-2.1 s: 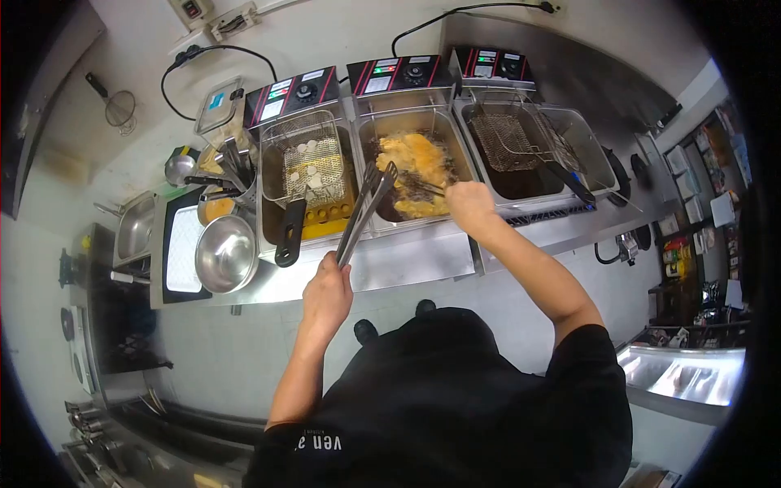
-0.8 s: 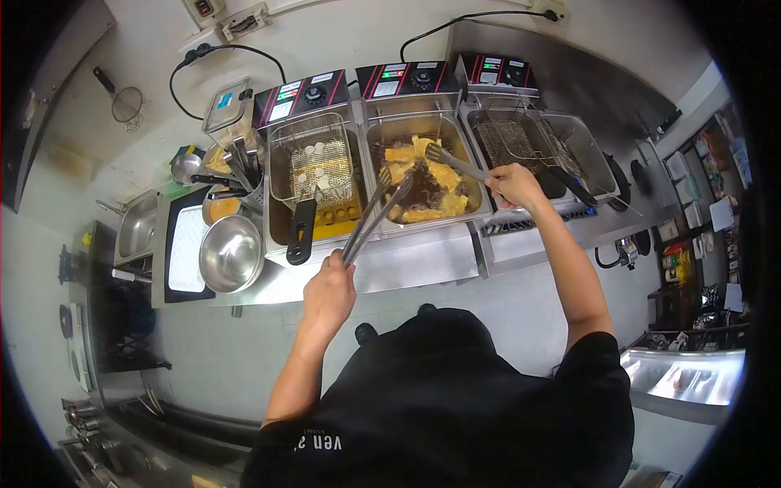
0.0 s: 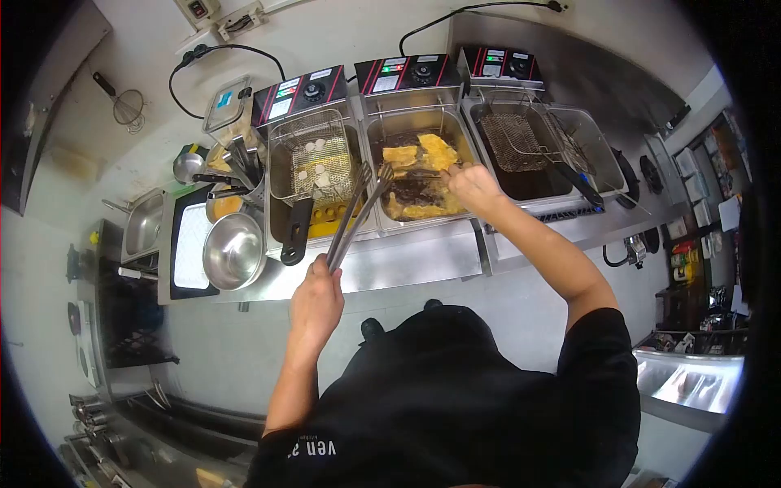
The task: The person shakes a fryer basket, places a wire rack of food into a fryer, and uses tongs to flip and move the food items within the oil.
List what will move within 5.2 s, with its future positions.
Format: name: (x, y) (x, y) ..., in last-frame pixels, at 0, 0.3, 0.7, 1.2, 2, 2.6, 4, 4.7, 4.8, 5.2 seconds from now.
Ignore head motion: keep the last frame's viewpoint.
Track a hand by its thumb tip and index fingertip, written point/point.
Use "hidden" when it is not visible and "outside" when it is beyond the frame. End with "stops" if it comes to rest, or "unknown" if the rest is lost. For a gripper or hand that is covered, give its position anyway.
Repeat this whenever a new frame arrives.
long shiny slotted steel tongs: (355, 216) (352, 219) (350, 231) (346, 233) (360, 216) (357, 219) (365, 217) (363, 211) (363, 211) (365, 219)
darker oily metal tongs: (430, 174) (443, 169) (438, 160) (431, 150) (453, 171) (456, 177) (459, 190) (492, 191) (486, 196) (480, 192)
battered fillet piece: (421, 211) (421, 211) (421, 211) (421, 211) (421, 211) (433, 202) (418, 183) stops
left hand: (336, 269)/(324, 254) (335, 272)/(322, 256) (339, 275)/(326, 262) (334, 283)/(320, 271) (342, 270)/(329, 255) (341, 273)/(328, 259) (345, 269)/(333, 253) (342, 266)/(329, 251) (343, 266)/(331, 250) (347, 270)/(335, 256)
right hand: (457, 180)/(451, 170) (470, 177)/(469, 170) (472, 170)/(476, 166) (455, 154)/(455, 146) (481, 175)/(478, 163) (487, 164)/(480, 160) (503, 198)/(499, 191) (517, 185)/(523, 182) (515, 188)/(526, 190) (508, 186)/(511, 185)

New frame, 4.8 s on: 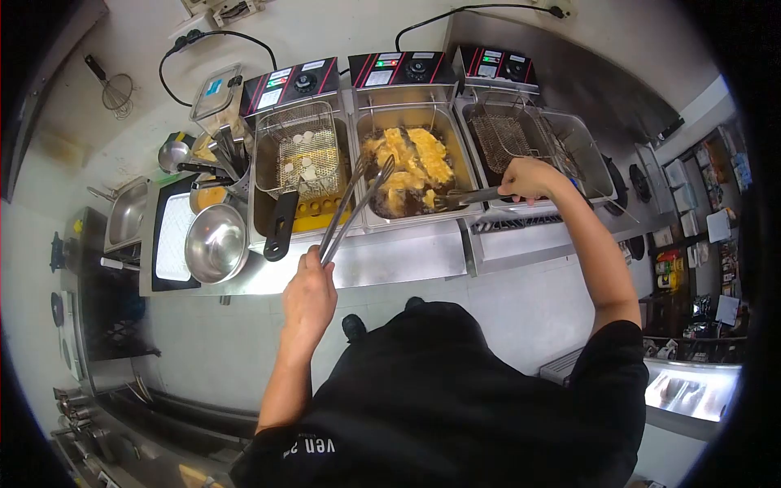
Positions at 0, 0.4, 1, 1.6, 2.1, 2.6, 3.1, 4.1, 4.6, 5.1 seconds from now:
long shiny slotted steel tongs: (350, 207) (352, 215) (361, 206) (363, 194) (371, 203) (372, 188) (390, 191) (357, 198) (291, 190) (310, 186)
darker oily metal tongs: (476, 196) (469, 192) (477, 174) (452, 179) (446, 169) (465, 181) (466, 180) (449, 186) (429, 215) (458, 190)
left hand: (328, 263)/(315, 246) (332, 268)/(319, 252) (343, 261)/(329, 252) (345, 255)/(337, 247) (349, 264)/(345, 256) (362, 248)/(368, 248) (386, 242)/(389, 242) (350, 264)/(355, 257) (278, 263)/(294, 249) (301, 276)/(312, 260)
right hand: (506, 190)/(516, 193) (499, 187)/(501, 187) (509, 194)/(513, 181) (477, 196)/(478, 195) (465, 194)/(479, 184) (484, 212)/(492, 206) (490, 201)/(493, 197) (467, 211)/(476, 210) (444, 246)/(453, 243) (471, 212)/(479, 215)

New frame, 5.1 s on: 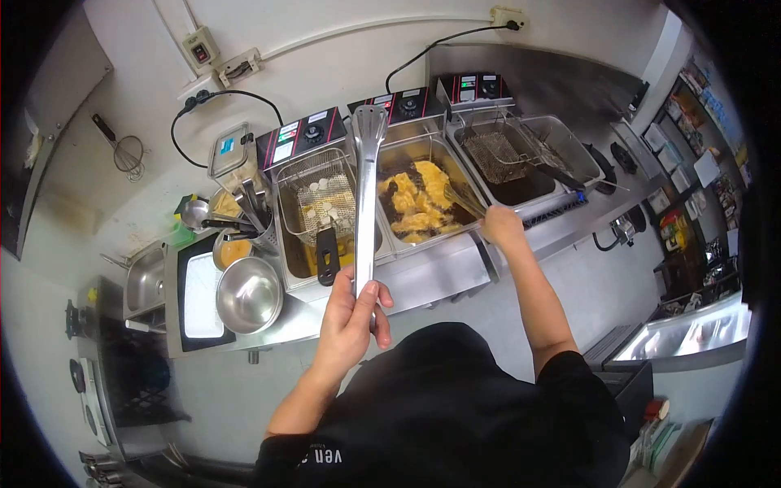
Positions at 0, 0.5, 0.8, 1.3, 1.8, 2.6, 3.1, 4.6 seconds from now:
long shiny slotted steel tongs: (366, 205) (409, 198) (398, 217) (390, 223) (387, 226) (379, 238) (381, 237) (271, 230)
darker oily metal tongs: (469, 203) (469, 202) (470, 196) (472, 205) (457, 189) (439, 180) (448, 207) (462, 215)
large battered fillet: (434, 183) (438, 179) (436, 177) (439, 181) (427, 178) (414, 187) (417, 180) (417, 180)
left hand: (371, 279)/(374, 268) (420, 252)/(417, 250) (408, 261)/(407, 261) (398, 268)/(398, 266) (398, 272)/(397, 269) (394, 285)/(393, 281) (394, 285)/(394, 282) (307, 265)/(312, 271)
right hand: (484, 218)/(491, 219) (482, 208)/(492, 220) (491, 206)/(494, 209) (495, 215)/(494, 212) (477, 199)/(485, 198) (459, 186)/(462, 188) (474, 207)/(474, 209) (486, 227)/(488, 217)

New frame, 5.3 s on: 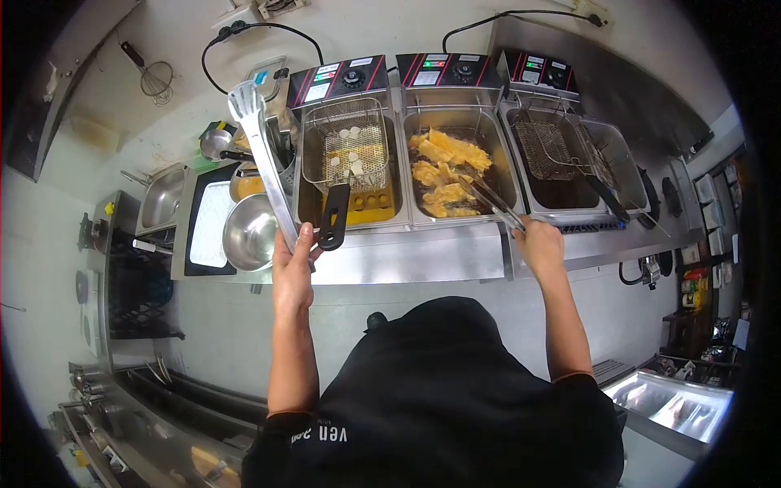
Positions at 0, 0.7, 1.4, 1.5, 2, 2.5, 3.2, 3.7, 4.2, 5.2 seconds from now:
long shiny slotted steel tongs: (270, 174) (238, 203) (227, 197) (227, 193) (227, 200) (228, 206) (230, 203) (235, 193) (296, 178) (318, 172)
darker oily metal tongs: (494, 203) (365, 145) (392, 144) (417, 172) (376, 221) (345, 210) (389, 215) (434, 207) (487, 198) (508, 166)
left hand: (304, 222)/(306, 220) (276, 254)/(277, 248) (258, 246)/(262, 242) (257, 243)/(261, 239) (251, 247)/(256, 243) (250, 251)/(255, 248) (257, 252)/(261, 246) (263, 249)/(269, 248) (305, 255)/(319, 242) (334, 254)/(342, 241)
right hand: (519, 229)/(524, 218) (394, 144)/(401, 136) (433, 155)/(435, 136) (459, 184)/(457, 162) (394, 230)/(400, 225) (375, 216)/(378, 213) (410, 227)/(422, 222) (469, 224)/(471, 209) (520, 208)/(522, 200) (532, 184)/(532, 183)

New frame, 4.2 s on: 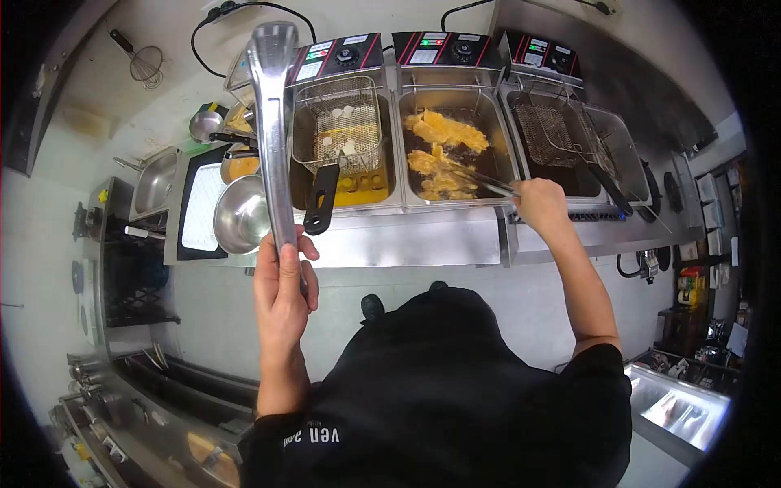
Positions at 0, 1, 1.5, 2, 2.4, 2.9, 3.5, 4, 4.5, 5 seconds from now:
long shiny slotted steel tongs: (276, 159) (299, 152) (282, 150) (281, 158) (279, 159) (281, 168) (285, 166) (288, 165) (286, 167) (293, 170)
darker oily metal tongs: (484, 182) (507, 149) (503, 158) (488, 171) (489, 168) (496, 149) (497, 139) (489, 161) (503, 176) (483, 187)
large battered fillet: (455, 131) (455, 131) (455, 131) (455, 131) (463, 138) (455, 136) (469, 125) (470, 138) stops
left hand: (285, 241)/(302, 227) (315, 240)/(325, 225) (301, 238)/(315, 223) (301, 247)/(311, 230) (300, 249)/(311, 234) (299, 256)/(314, 240) unknown
right hand: (519, 194)/(522, 186) (532, 169)/(532, 168) (529, 175)/(531, 172) (515, 184)/(515, 173) (508, 180)/(513, 172) (518, 155)/(526, 160) (524, 154)/(526, 155) (526, 180)/(528, 177) (528, 184)/(531, 176) (514, 187)/(519, 192)

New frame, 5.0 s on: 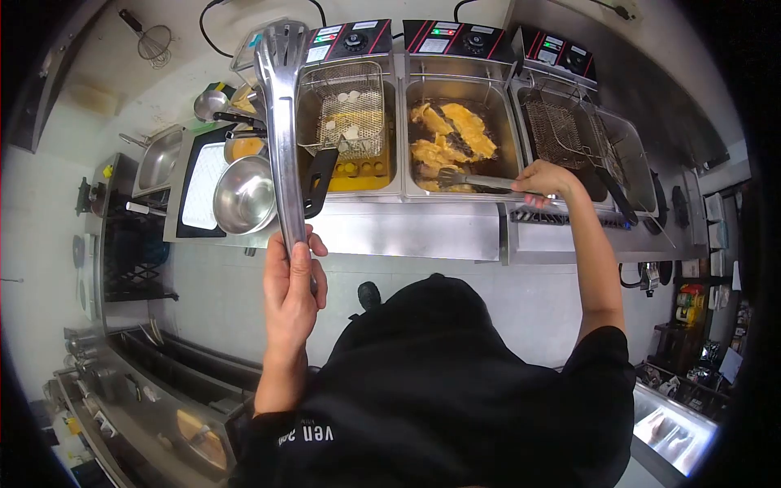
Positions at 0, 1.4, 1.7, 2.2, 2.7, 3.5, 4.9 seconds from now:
long shiny slotted steel tongs: (284, 152) (279, 160) (281, 157) (278, 152) (277, 156) (275, 154) (257, 166)
darker oily metal tongs: (486, 182) (487, 160) (490, 155) (460, 151) (474, 176) (475, 156) (458, 124)
left hand: (297, 240)/(309, 226) (292, 246)/(303, 232) (292, 242)/(305, 230) (290, 240)/(302, 226) (291, 241)/(303, 228) (290, 237)/(306, 222) (276, 248)/(289, 234)
right hand: (518, 185)/(522, 190) (513, 167)/(520, 163) (515, 173)/(524, 173) (487, 162)/(492, 162) (501, 183)/(502, 166) (508, 164)/(512, 163) (477, 139)/(485, 137)

